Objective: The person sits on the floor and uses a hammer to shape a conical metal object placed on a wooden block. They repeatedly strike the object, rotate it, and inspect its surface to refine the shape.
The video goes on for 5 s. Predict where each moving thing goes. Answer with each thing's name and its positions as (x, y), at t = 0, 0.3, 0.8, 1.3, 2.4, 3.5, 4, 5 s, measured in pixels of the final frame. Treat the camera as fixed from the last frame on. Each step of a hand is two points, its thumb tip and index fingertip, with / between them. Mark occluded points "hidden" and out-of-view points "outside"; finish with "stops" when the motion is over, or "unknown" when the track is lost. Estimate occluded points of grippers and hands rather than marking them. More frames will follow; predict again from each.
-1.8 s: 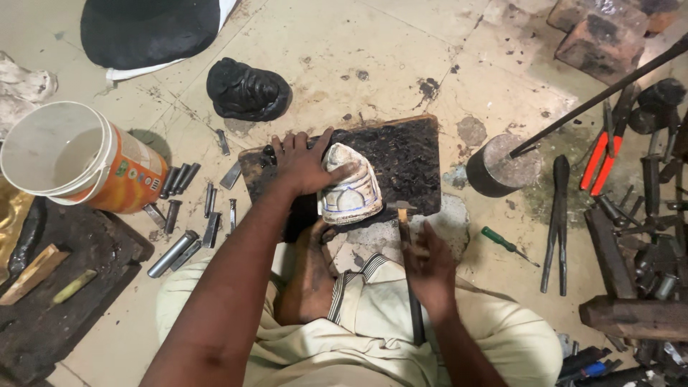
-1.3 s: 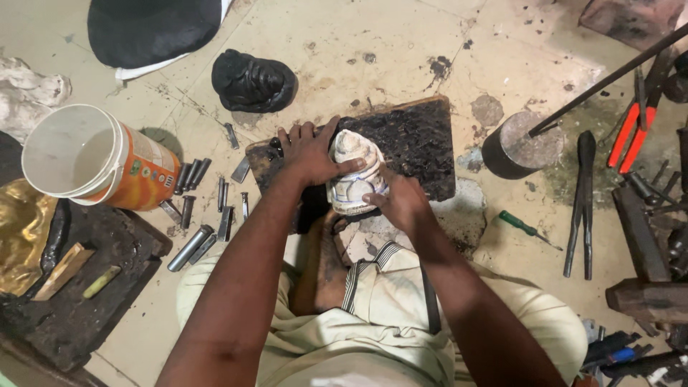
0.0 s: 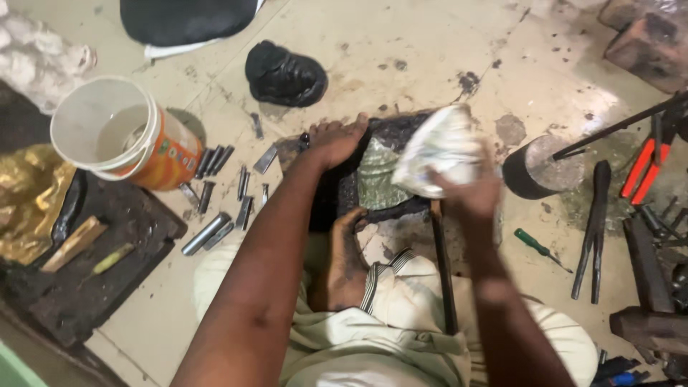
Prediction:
silver conical metal shell with blue markings: (441, 154) (436, 166) (371, 184) (368, 184) (379, 182) (363, 173) (364, 180) (365, 171)
small wooden-handled hammer: (442, 258) (442, 258) (442, 258) (442, 258) (442, 258) (439, 225) (447, 224) (455, 231)
left hand: (364, 120)/(355, 122) (365, 123)/(358, 122) (380, 156)/(359, 126) (379, 192)/(359, 125) (377, 180)/(362, 128) (369, 145)/(366, 134) (375, 168)/(371, 171) (353, 192)/(360, 153)
right hand: (409, 173)/(453, 139) (431, 187)/(476, 155) (359, 210)/(404, 161) (357, 212)/(399, 158) (379, 210)/(420, 167) (409, 272)/(414, 265) (404, 269)/(409, 264) (398, 268)/(403, 259)

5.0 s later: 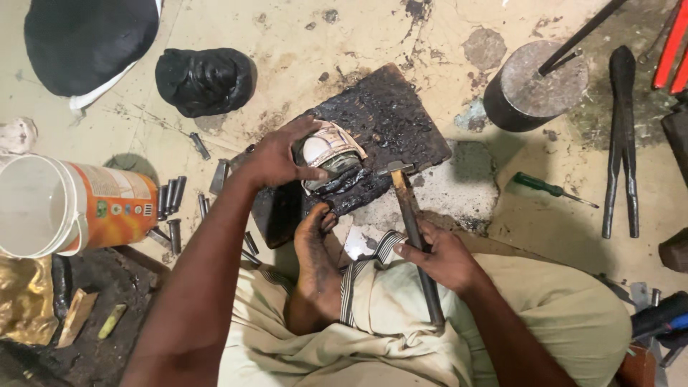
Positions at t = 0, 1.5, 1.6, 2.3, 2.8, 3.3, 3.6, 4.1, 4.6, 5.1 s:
silver conical metal shell with blue markings: (329, 148) (326, 148) (326, 150) (327, 152) (339, 157) (345, 161) (343, 158) (336, 157) (329, 152) (328, 152)
small wooden-handled hammer: (414, 231) (412, 233) (412, 234) (413, 238) (418, 203) (432, 193) (419, 203) (411, 210) stops
left hand: (322, 179)/(319, 127) (315, 188)/(322, 137) (316, 187)/(324, 138) (317, 114)/(317, 122) (337, 136)/(334, 131) (348, 136)/(352, 132) (345, 137)/(346, 133) (345, 120)/(338, 101) (318, 102)/(300, 100) (334, 138)/(336, 111)
right hand: (396, 249)/(404, 231) (394, 250)/(402, 232) (394, 250)/(404, 229) (400, 242)/(407, 216) (414, 217)/(422, 186) (410, 219)/(427, 190) (402, 224)/(410, 204) (404, 217)/(417, 195) (399, 219)/(402, 204) (394, 220)/(397, 210)

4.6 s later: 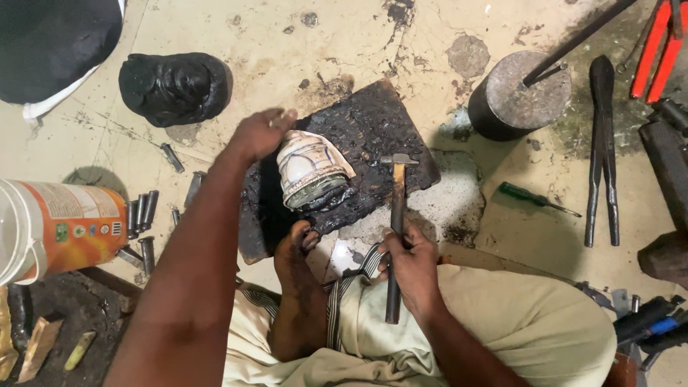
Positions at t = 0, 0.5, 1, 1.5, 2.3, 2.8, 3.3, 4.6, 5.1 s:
silver conical metal shell with blue markings: (312, 163) (310, 166) (311, 162) (312, 158) (249, 148) (213, 324) (355, 383) outside outside
left hand: (297, 113)/(280, 110) (315, 151)/(317, 122) (305, 176)/(323, 144) (312, 164)/(327, 140) (231, 131)/(254, 104) (180, 367)/(178, 267) outside (264, 366)/(336, 344) (272, 369)/(341, 358)
right hand: (386, 232)/(389, 216) (381, 234)/(384, 223) (381, 236)/(384, 221) (383, 241)/(387, 219) (382, 242)/(387, 222) (393, 238)/(413, 211) (394, 328)/(372, 308) (404, 329)/(380, 311) (403, 342)/(376, 349)

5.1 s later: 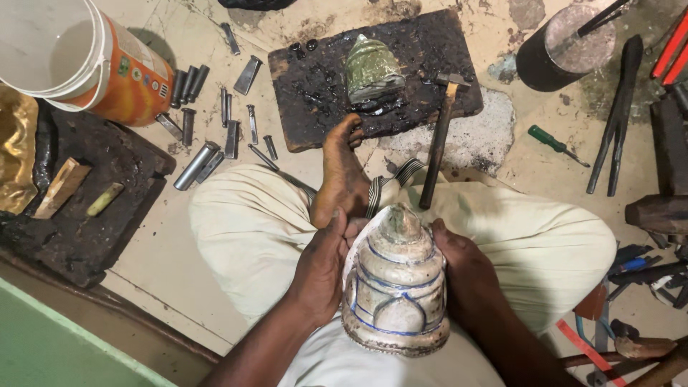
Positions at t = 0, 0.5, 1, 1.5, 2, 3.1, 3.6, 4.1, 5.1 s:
silver conical metal shell with blue markings: (396, 282) (395, 279) (397, 282) (396, 284) (397, 284) (399, 290) (392, 279) (389, 268) (359, 240)
left hand: (337, 209)/(388, 222) (336, 207)/(383, 228) (334, 208)/(382, 225) (340, 217)/(379, 229) (335, 223)/(371, 230) (365, 232)/(380, 264) (352, 218)/(377, 242) (330, 205)/(382, 229) (319, 190)/(368, 187)
right hand: (438, 223)/(407, 233) (445, 224)/(410, 238) (451, 224)/(425, 240) (451, 228)/(423, 252) (460, 226)/(435, 247) (449, 234)/(427, 249) (443, 223)/(421, 234) (433, 227)/(407, 235) (413, 271)/(391, 242)

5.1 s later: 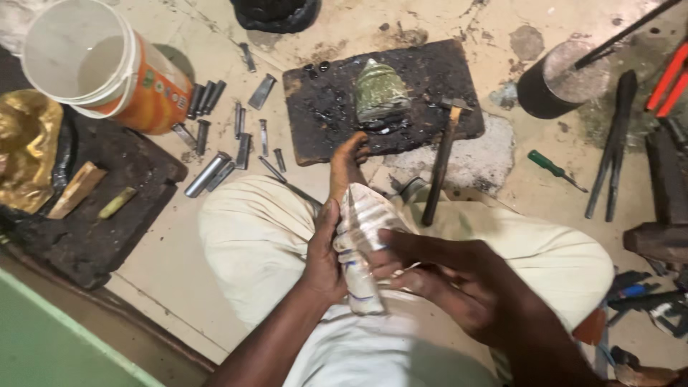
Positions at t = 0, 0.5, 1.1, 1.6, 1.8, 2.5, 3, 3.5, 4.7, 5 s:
silver conical metal shell with blue markings: (365, 245) (378, 240) (395, 230) (390, 231) (395, 231) (418, 238) (387, 232) (380, 230) (396, 235) (386, 228)
left hand: (329, 197)/(375, 197) (355, 182)/(358, 144) (385, 291)/(367, 209) (369, 290)/(362, 219) (382, 284)/(371, 219) (363, 201)/(374, 185) (347, 186)/(363, 184) (345, 184)/(362, 178) (336, 211)/(356, 204) (353, 264)/(349, 178)
right hand: (417, 275)/(396, 248) (431, 271)/(436, 232) (461, 248)/(461, 222) (458, 249)/(455, 217) (457, 236)/(459, 207) (396, 263)/(368, 264) (412, 288)/(399, 270) (401, 284)/(386, 257) (414, 264)/(418, 278) (409, 272)/(404, 256)

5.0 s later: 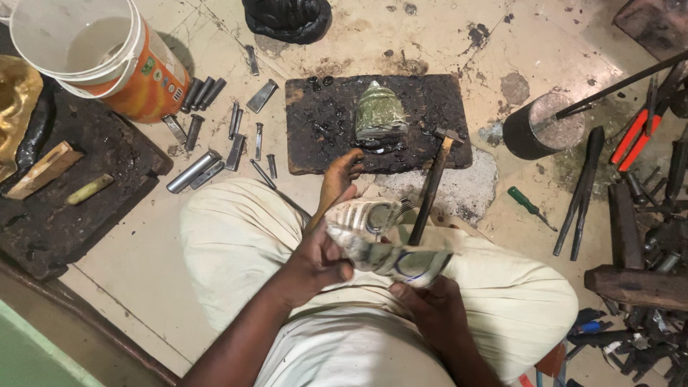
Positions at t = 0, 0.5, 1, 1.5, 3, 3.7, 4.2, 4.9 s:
silver conical metal shell with blue markings: (382, 242) (355, 233) (346, 235) (350, 245) (388, 248) (385, 251) stops
left hand: (356, 273)/(353, 189) (328, 251)/(338, 206) (314, 261)/(335, 205) (326, 281)/(343, 212) (376, 305)/(364, 194) (361, 323)/(355, 203) (361, 326)/(342, 191) (360, 324)/(345, 196)
right hand: (396, 288)/(392, 271) (374, 310)/(374, 287) (390, 290)/(380, 272) (390, 290)/(381, 269) (448, 287)/(419, 252) (452, 270)/(412, 246) (453, 274)/(416, 238) (453, 272)/(417, 239)

